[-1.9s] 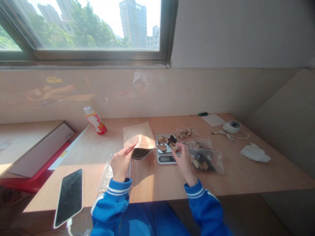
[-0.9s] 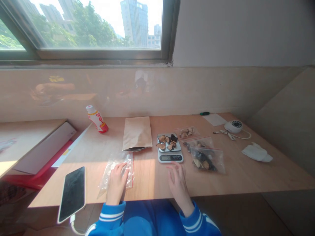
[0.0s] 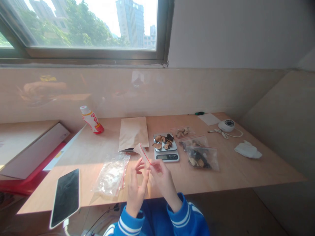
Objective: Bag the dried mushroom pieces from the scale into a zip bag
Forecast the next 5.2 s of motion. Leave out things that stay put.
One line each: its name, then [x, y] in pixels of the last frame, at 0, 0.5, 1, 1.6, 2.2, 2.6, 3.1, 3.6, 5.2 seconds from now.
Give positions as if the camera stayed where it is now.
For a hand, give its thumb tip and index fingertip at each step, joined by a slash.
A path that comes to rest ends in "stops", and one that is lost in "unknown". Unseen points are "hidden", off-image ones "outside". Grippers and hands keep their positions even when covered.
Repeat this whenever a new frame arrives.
clear zip bag with red seal: [142, 159] [153, 178] [149, 160] [154, 155] [159, 163] [156, 164] [147, 161] [144, 163] [150, 165]
tan dried mushroom slices: [167, 145] [167, 145] [167, 145] [169, 144] [160, 149] [161, 154] [147, 161] [146, 164] [147, 161]
handful of brown dried mushroom pieces: [159, 140] [159, 140] [159, 140] [159, 140] [159, 140] [159, 140] [158, 140] [160, 142] [145, 157]
left hand: [146, 171]/[142, 159] [150, 174]/[149, 165] [141, 162]/[140, 156] [148, 158]/[146, 155] [152, 162]/[150, 160] [146, 162]/[144, 157] [137, 163]/[136, 159] [135, 165]/[134, 163] [142, 167]/[137, 162]
right hand: [150, 166]/[150, 165] [151, 170]/[151, 169] [170, 150]/[169, 143] [167, 145]/[167, 142] [162, 150]/[161, 140] [159, 150]/[158, 149] [156, 148]/[155, 137] [158, 146]/[155, 140] [169, 137]/[167, 134]

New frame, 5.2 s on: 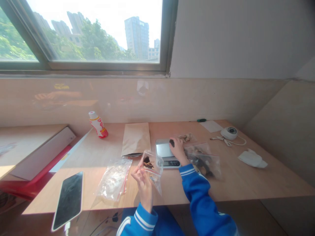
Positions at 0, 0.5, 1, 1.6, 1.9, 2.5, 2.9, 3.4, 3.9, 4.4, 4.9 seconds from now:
clear zip bag with red seal: [152, 168] [152, 168] [148, 168] [162, 161] [162, 174] [164, 172] [165, 174] [164, 176] [165, 173] [166, 174] [165, 172]
tan dried mushroom slices: [149, 165] [150, 164] [147, 166] [160, 169] [160, 179] [161, 178] [160, 181] [162, 183] [162, 178] [162, 179] [161, 175]
handful of brown dried mushroom pieces: [147, 161] [148, 160] [145, 161] [159, 167] [154, 176] [157, 176] [157, 178] [157, 185] [159, 178] [158, 179] [158, 174]
dark dried mushroom piece: [172, 142] [168, 142] [144, 159] [155, 172] [163, 181] [169, 178] [171, 182] [173, 181] [173, 178] [173, 180] [172, 175]
left hand: [144, 171]/[139, 166] [143, 170]/[140, 164] [139, 171]/[136, 166] [146, 159]/[145, 152] [151, 161]/[151, 161] [147, 162]/[151, 165] [146, 162]/[148, 161] [142, 163]/[146, 161] [149, 164]/[148, 164] [147, 165]/[147, 165] [148, 165]/[150, 163]
right hand: [171, 143]/[169, 139] [169, 140]/[169, 138] [165, 165]/[164, 159] [172, 168]/[165, 159] [175, 166]/[170, 162] [180, 160]/[179, 162] [186, 160]/[180, 161] [180, 161]/[179, 160] [185, 161]/[182, 161] [187, 163]/[185, 162] [186, 162]/[182, 161]

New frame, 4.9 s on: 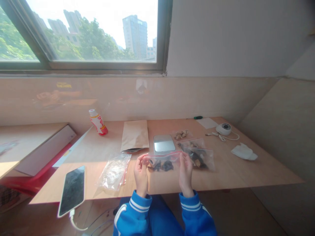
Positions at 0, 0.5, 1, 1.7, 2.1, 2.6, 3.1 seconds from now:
left hand: [145, 157]/[147, 156] [146, 157]/[147, 158] [146, 157]/[147, 157] [148, 158]/[147, 159] [149, 158]/[149, 158] [151, 159]/[151, 159] [153, 162]/[152, 160]
right hand: [181, 154]/[178, 153] [177, 154]/[174, 156] [179, 155]/[177, 156] [172, 157]/[170, 157] [174, 156]/[172, 157] [170, 158]/[168, 158] [169, 160]/[168, 158]

